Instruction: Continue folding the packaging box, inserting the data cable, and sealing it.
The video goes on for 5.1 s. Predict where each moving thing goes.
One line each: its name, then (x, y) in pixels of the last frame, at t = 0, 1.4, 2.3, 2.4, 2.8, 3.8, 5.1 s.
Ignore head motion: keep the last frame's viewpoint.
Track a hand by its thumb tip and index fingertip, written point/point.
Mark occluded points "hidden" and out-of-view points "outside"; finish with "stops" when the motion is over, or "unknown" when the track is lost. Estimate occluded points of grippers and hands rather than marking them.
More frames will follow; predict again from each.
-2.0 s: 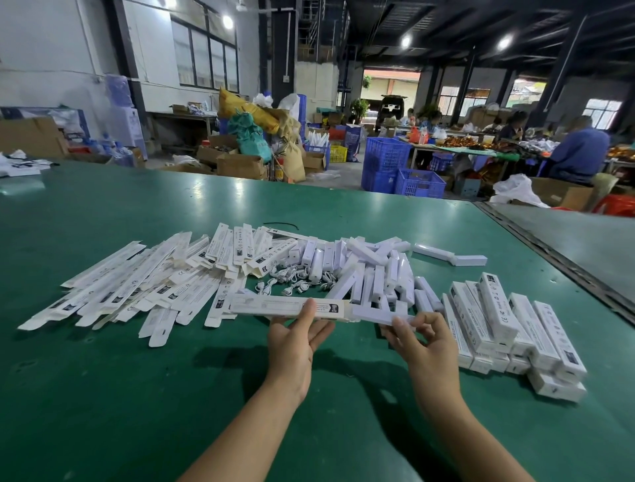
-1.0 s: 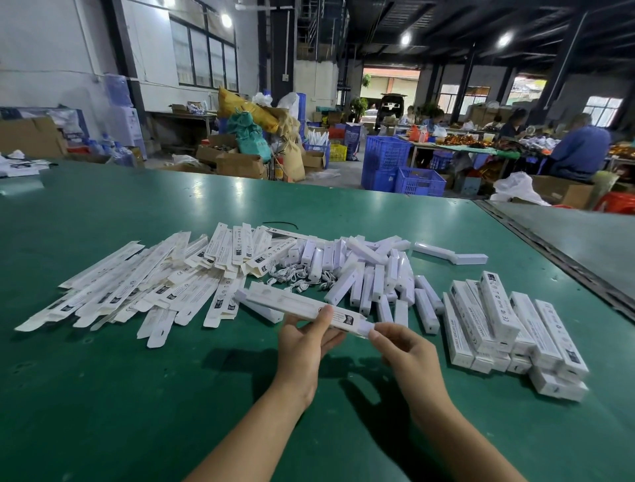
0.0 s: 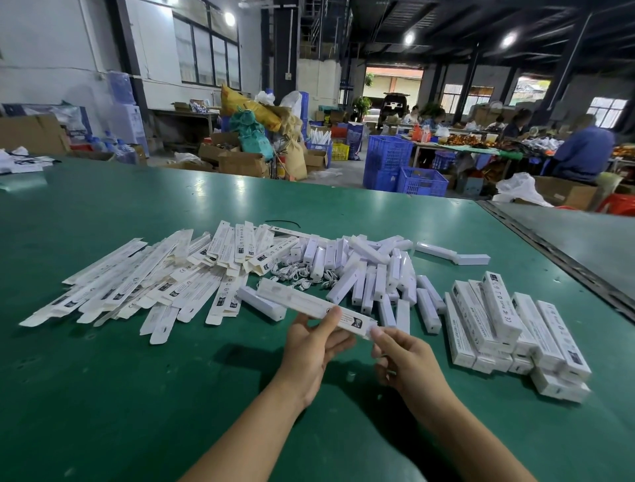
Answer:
long white printed packaging box: (316, 308) (254, 307) (233, 312) (236, 309) (240, 306) (251, 304) (304, 303)
coiled white data cable: hidden hidden hidden hidden (331, 334) (344, 358) (360, 335)
left hand: (338, 310)/(337, 307) (276, 294)/(274, 304) (255, 297)/(253, 304) (257, 295)/(254, 303) (259, 293)/(249, 297) (270, 292)/(268, 300) (326, 304)/(323, 302)
right hand: (370, 331)/(366, 339) (328, 353)/(329, 332) (288, 306)/(288, 295) (297, 304)/(295, 300) (316, 337)/(312, 324) (336, 365)/(341, 345) (360, 331)/(357, 330)

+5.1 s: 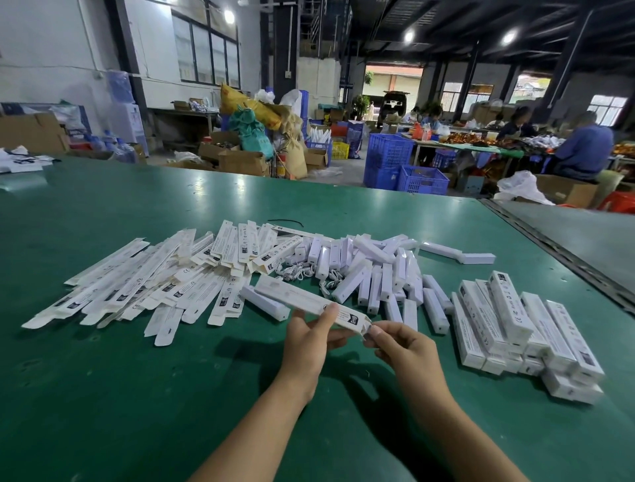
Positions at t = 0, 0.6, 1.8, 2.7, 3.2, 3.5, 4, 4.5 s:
long white printed packaging box: (312, 303) (319, 305) (346, 313) (343, 315) (344, 317) (347, 316) (354, 303) (405, 271)
left hand: (334, 304)/(330, 303) (342, 309)/(333, 305) (343, 312)/(347, 297) (363, 330)/(358, 318) (351, 321)/(361, 321) (366, 333)/(367, 327) (373, 334)/(372, 313) (374, 345)/(373, 298)
right hand: (369, 332)/(366, 331) (365, 340)/(370, 335) (368, 337)/(360, 328) (364, 346)/(364, 324) (371, 341)/(371, 335) (369, 343)/(367, 340) (376, 323)/(375, 319) (416, 315)/(423, 302)

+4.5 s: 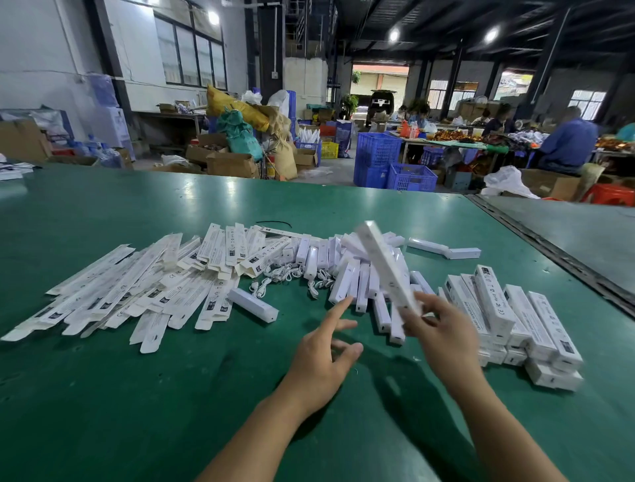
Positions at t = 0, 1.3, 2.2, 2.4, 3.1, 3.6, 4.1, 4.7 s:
long white printed packaging box: (388, 268) (482, 299) stops
long white printed packaging box: (217, 302) (217, 302) (224, 294) (229, 297) (292, 315) (323, 309) (301, 319) (310, 339)
left hand: (360, 343)/(357, 296) (352, 347)/(358, 338) (241, 306)/(220, 313) (250, 317)/(218, 314) (301, 321)/(307, 309) (334, 315)/(334, 341) (286, 302)/(286, 301) (290, 306)/(295, 303)
right hand: (401, 311)/(407, 299) (388, 332)/(384, 326) (369, 349)/(358, 344) (371, 349)/(360, 343) (344, 349)/(343, 333) (329, 357)/(334, 326) (341, 357)/(341, 321) (338, 363)/(334, 351)

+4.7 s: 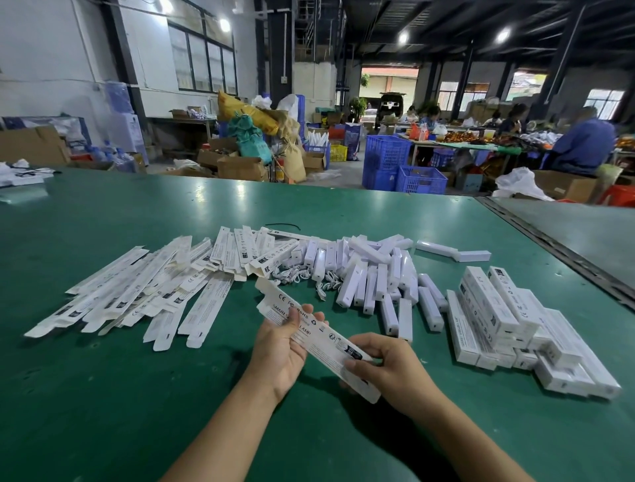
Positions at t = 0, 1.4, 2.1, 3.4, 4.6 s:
long white printed packaging box: (317, 339) (327, 299) (329, 309) (325, 310) (340, 316)
left hand: (298, 307)/(303, 304) (361, 343)/(338, 295) (363, 355)/(344, 311) (346, 335)/(334, 311) (361, 353)/(344, 324)
right hand: (346, 363)/(341, 351) (357, 350)/(355, 310) (364, 351)/(361, 333) (366, 340)/(360, 329) (361, 349)/(365, 333)

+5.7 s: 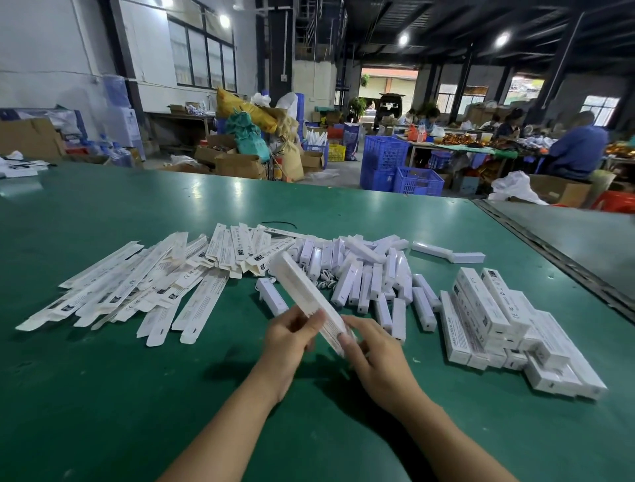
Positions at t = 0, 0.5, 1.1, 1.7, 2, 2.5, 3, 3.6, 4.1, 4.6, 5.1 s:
long white printed packaging box: (311, 301) (266, 300) (260, 300) (251, 298) (254, 296) (269, 298) (291, 304) (245, 302) (248, 300) (254, 300) (258, 301)
white LED light bar: (344, 284) (344, 284) (351, 293) (345, 312) (341, 315) (337, 315) hidden hidden hidden hidden hidden
coiled white data cable: hidden hidden hidden hidden hidden hidden hidden hidden hidden (342, 349) (354, 356)
left hand: (325, 311)/(329, 314) (280, 298)/(278, 300) (270, 296)/(270, 297) (263, 292)/(266, 295) (264, 293)/(272, 296) (287, 299)/(288, 301) (306, 305)/(307, 305) (260, 292)/(266, 298) (262, 290)/(269, 295) (268, 293)/(275, 298) (272, 295)/(275, 296)
right hand: (339, 335)/(335, 318) (331, 317)/(329, 288) (358, 302)/(356, 301) (365, 321)/(362, 318) (368, 322)/(361, 318) (352, 320)/(351, 313) (331, 317)/(316, 320) (316, 325)/(312, 317) (309, 305)/(309, 308) (324, 355)/(330, 331) (332, 366)/(353, 345)

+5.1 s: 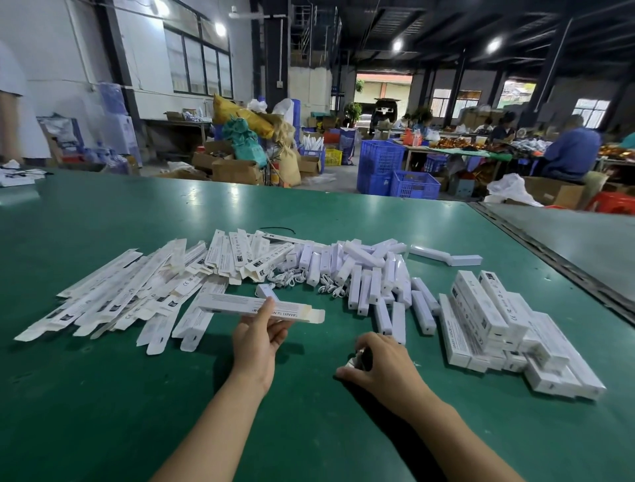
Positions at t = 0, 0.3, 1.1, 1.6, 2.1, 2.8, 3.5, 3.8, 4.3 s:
long white printed packaging box: (259, 307) (261, 307) (261, 308) (269, 308) (301, 314) (303, 315) (308, 320) (321, 322) (346, 328)
coiled white data cable: (355, 361) (358, 361) (350, 357) (352, 351) (357, 336) (355, 341) hidden hidden hidden
left hand: (273, 301)/(276, 302) (274, 302)/(278, 303) (275, 302)/(277, 305) (282, 304)/(281, 307) (319, 316)/(318, 313) (319, 316)/(319, 316) (328, 321)/(333, 332) (332, 322)/(338, 336) (360, 342)/(353, 314)
right hand: (333, 371)/(354, 349) (336, 374)/(354, 358) (343, 365)/(338, 359) (347, 359)/(347, 340) (355, 340)/(359, 336) (355, 353)/(360, 343) (354, 350)/(354, 340) (352, 355)/(365, 350) (361, 340)/(362, 344)

